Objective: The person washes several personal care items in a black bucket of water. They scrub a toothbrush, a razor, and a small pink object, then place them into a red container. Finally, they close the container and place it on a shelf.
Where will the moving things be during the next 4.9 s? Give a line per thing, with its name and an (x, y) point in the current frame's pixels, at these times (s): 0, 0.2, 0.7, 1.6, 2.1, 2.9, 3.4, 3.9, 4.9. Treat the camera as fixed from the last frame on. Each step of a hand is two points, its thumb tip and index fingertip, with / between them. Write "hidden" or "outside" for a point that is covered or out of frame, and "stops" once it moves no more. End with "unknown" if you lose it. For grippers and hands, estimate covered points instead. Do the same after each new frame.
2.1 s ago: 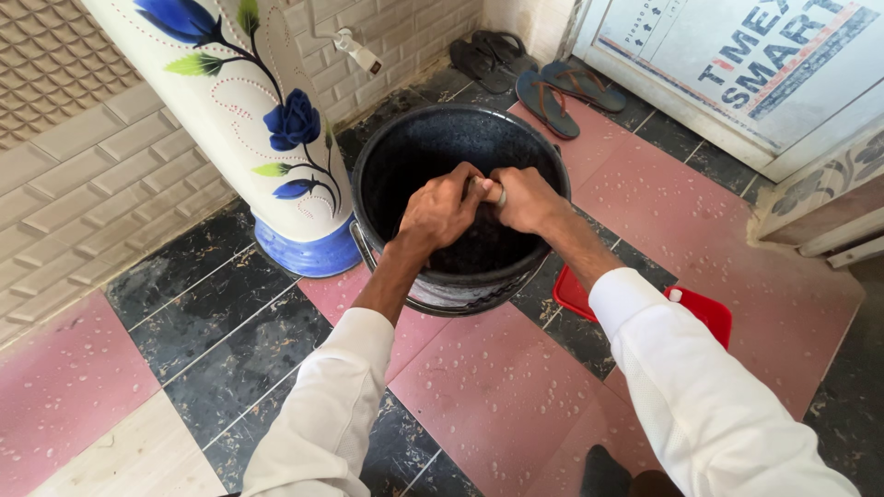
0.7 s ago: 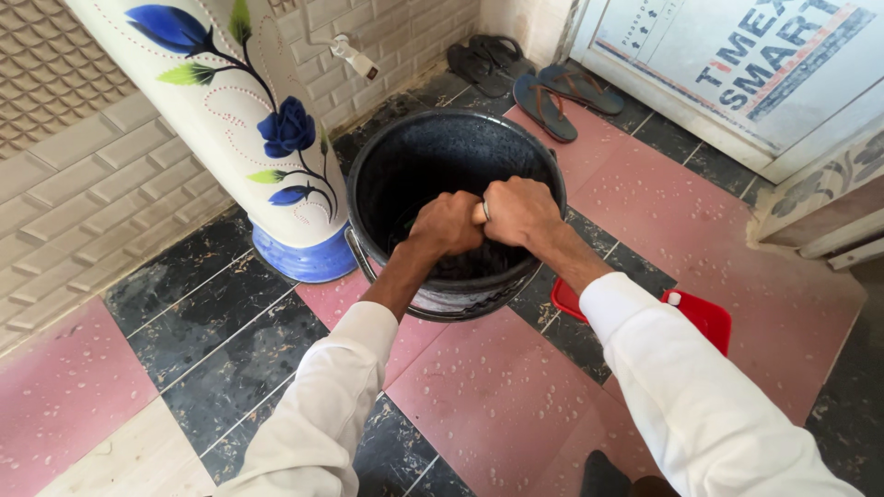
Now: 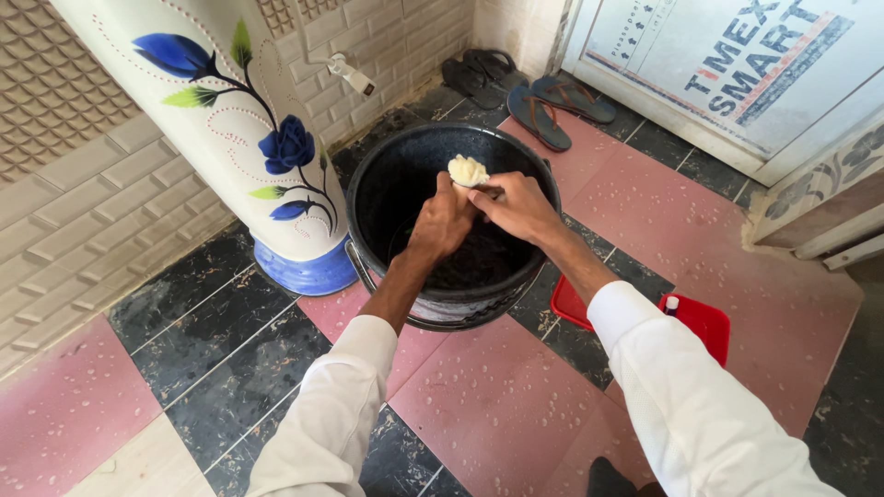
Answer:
shaving brush with wooden handle: (467, 177) (466, 175) (475, 176) (473, 201) (473, 189) (468, 202) (471, 201) (449, 235) (473, 196)
left hand: (474, 202)/(452, 186) (476, 200)/(455, 181) (470, 187)/(465, 151) (458, 190)/(449, 200) (464, 184)/(448, 197) (450, 184)/(443, 191) (456, 174)/(450, 183) (450, 246)/(447, 219) (457, 169)/(451, 178)
right hand: (471, 197)/(476, 190) (461, 201)/(466, 188) (478, 194)/(478, 184) (467, 209)/(464, 196) (472, 204)/(467, 192) (466, 220)/(462, 202) (471, 179)/(468, 189) (502, 168)/(503, 160) (483, 191)/(489, 164)

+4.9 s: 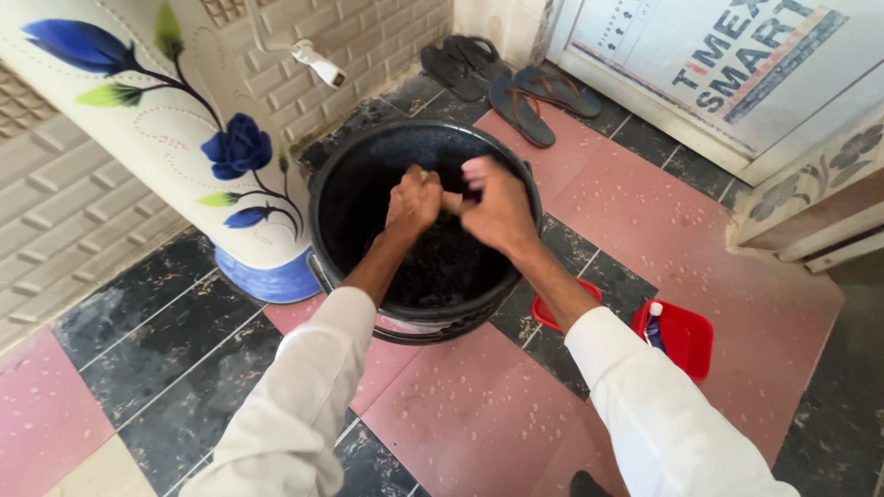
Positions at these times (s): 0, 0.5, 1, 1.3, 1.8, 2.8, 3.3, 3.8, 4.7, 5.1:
shaving brush with wooden handle: (450, 202) (447, 212) (439, 181) (433, 186) (438, 187) (445, 264) hidden hidden hidden hidden
left hand: (433, 172)/(427, 181) (436, 175)/(439, 180) (400, 143)/(424, 178) (390, 150)/(419, 180) (402, 151)/(427, 183) (436, 278)/(442, 258) (441, 269)/(444, 252) (432, 268)/(443, 258) (439, 254)/(438, 247) (446, 251)/(439, 246)
right hand: (459, 199)/(466, 169) (437, 236)/(453, 235) (440, 191)/(434, 169) (442, 196)/(439, 163) (442, 194)/(448, 167) (466, 179)/(467, 162) (463, 180)/(465, 163) (461, 183)/(462, 174) (452, 208)/(458, 185) (445, 241)/(460, 196)

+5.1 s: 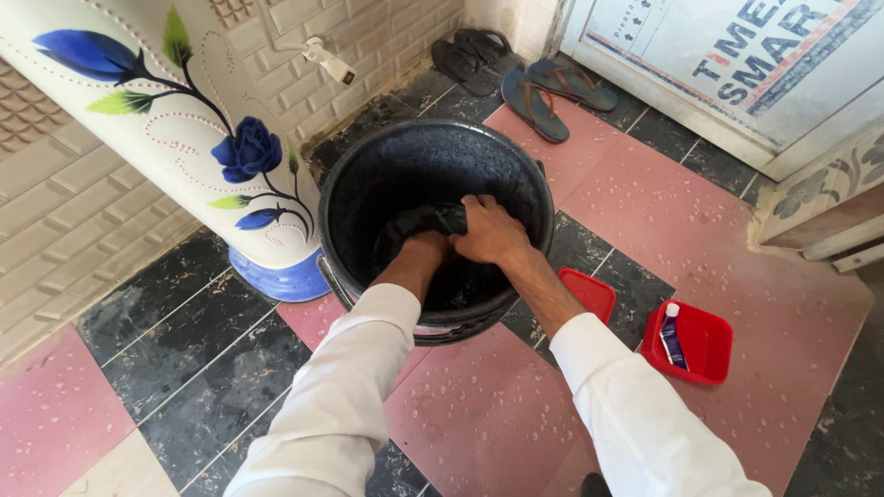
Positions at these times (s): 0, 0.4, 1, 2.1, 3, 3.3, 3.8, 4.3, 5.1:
shaving brush with wooden handle: hidden (454, 217) (452, 203) (443, 185) (444, 180) (448, 181) (445, 178) (442, 168) (442, 180)
left hand: (455, 252)/(447, 247) (456, 218)/(449, 221) (440, 172)/(435, 188) (429, 169)/(416, 171) (428, 177)/(422, 161) (428, 172)/(421, 156) (434, 158)/(430, 164) (460, 187)/(435, 141) (466, 188)/(445, 161)
right hand: (454, 243)/(469, 197) (464, 245)/(470, 190) (444, 225)/(455, 231) (450, 197)/(451, 176) (456, 196)/(460, 164) (459, 193)/(467, 166) (446, 198)/(455, 169) (454, 188)/(449, 184) (449, 213)/(450, 195)

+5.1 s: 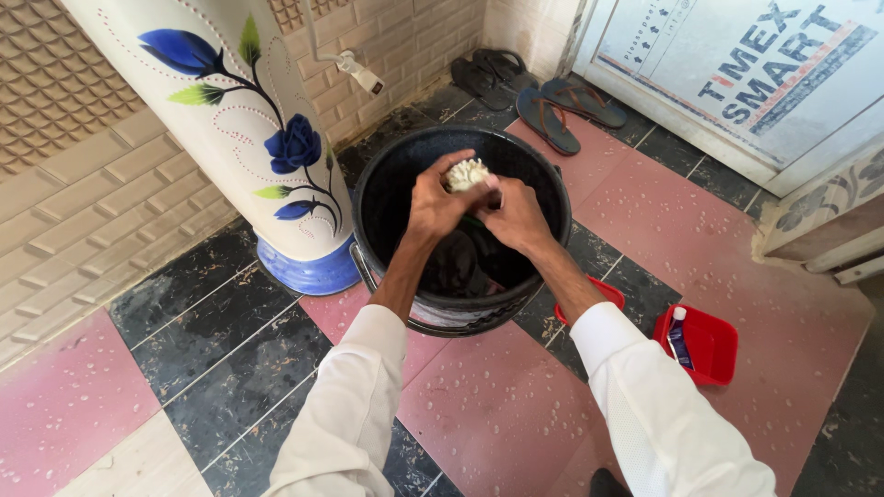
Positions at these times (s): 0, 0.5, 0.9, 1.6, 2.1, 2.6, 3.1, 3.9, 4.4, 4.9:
shaving brush with wooden handle: (468, 178) (456, 184) (463, 188) (458, 185) (467, 175) (467, 173) (470, 181) (468, 180) (465, 197) (462, 191)
left hand: (491, 185)/(471, 161) (465, 166)/(462, 165) (449, 172)/(437, 154) (428, 154)/(438, 173) (452, 154)/(450, 171) (452, 156)/(450, 166) (474, 168)/(462, 169) (456, 154)/(451, 172) (438, 155)/(446, 174) (437, 163)/(444, 186)
right hand: (473, 210)/(475, 193) (463, 216)/(471, 211) (463, 192)/(467, 176) (461, 202)/(464, 172) (483, 181)/(478, 154) (480, 175)/(476, 154) (485, 168)/(481, 167) (469, 179)/(468, 194) (468, 179)/(460, 206) (457, 207)/(457, 188)

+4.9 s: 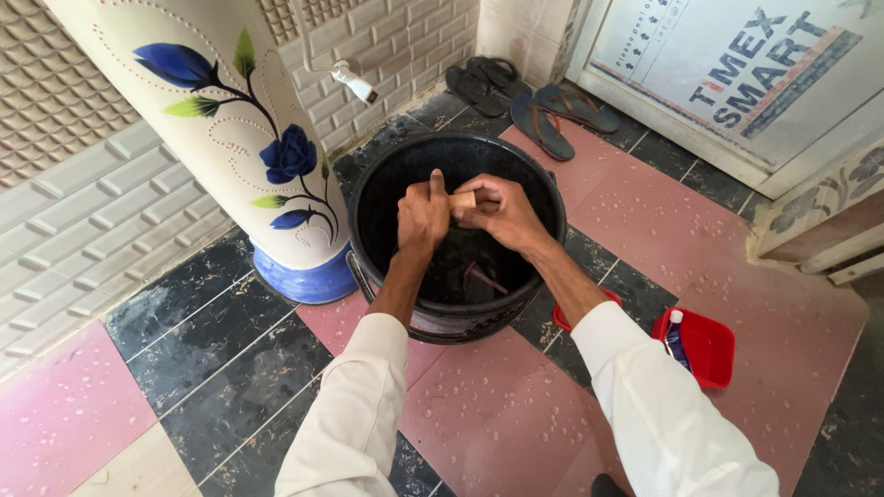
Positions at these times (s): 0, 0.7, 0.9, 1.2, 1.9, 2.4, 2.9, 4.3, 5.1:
shaving brush with wooden handle: (461, 202) (472, 202) (519, 165) (673, 145) (695, 341) (708, 347) stops
left hand: (436, 172)/(442, 195) (448, 168)/(447, 157) (506, 131)/(496, 119) (663, 176)/(658, 125) (699, 355)/(693, 334) (648, 201)/(651, 153) (442, 253)/(441, 230) (464, 286)/(462, 273) unknown
right hand: (456, 216)/(456, 197) (467, 216)/(469, 196) (521, 180)/(525, 153) (663, 176)/(682, 131) (711, 353)/(709, 322) (643, 199)/(650, 162) (474, 271)/(455, 266) (476, 252)/(476, 249) (474, 286)/(471, 284)

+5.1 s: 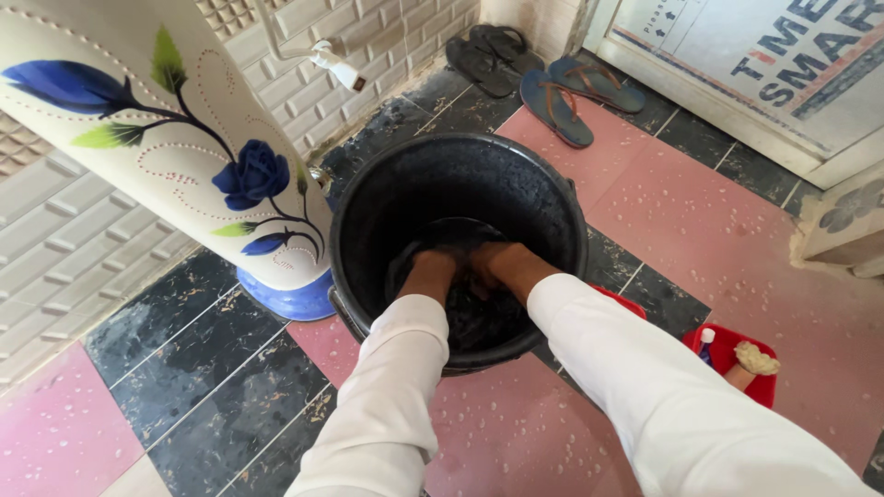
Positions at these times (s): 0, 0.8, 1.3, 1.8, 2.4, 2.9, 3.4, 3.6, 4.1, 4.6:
right hand: (480, 293)/(478, 288) (492, 285)/(480, 273) (483, 289)/(474, 273) (480, 288)/(477, 275) (478, 276)/(477, 263) (455, 269)/(460, 254) (457, 264)/(463, 248) (459, 263)/(463, 248) (464, 267)/(467, 254) (466, 266)/(467, 256)

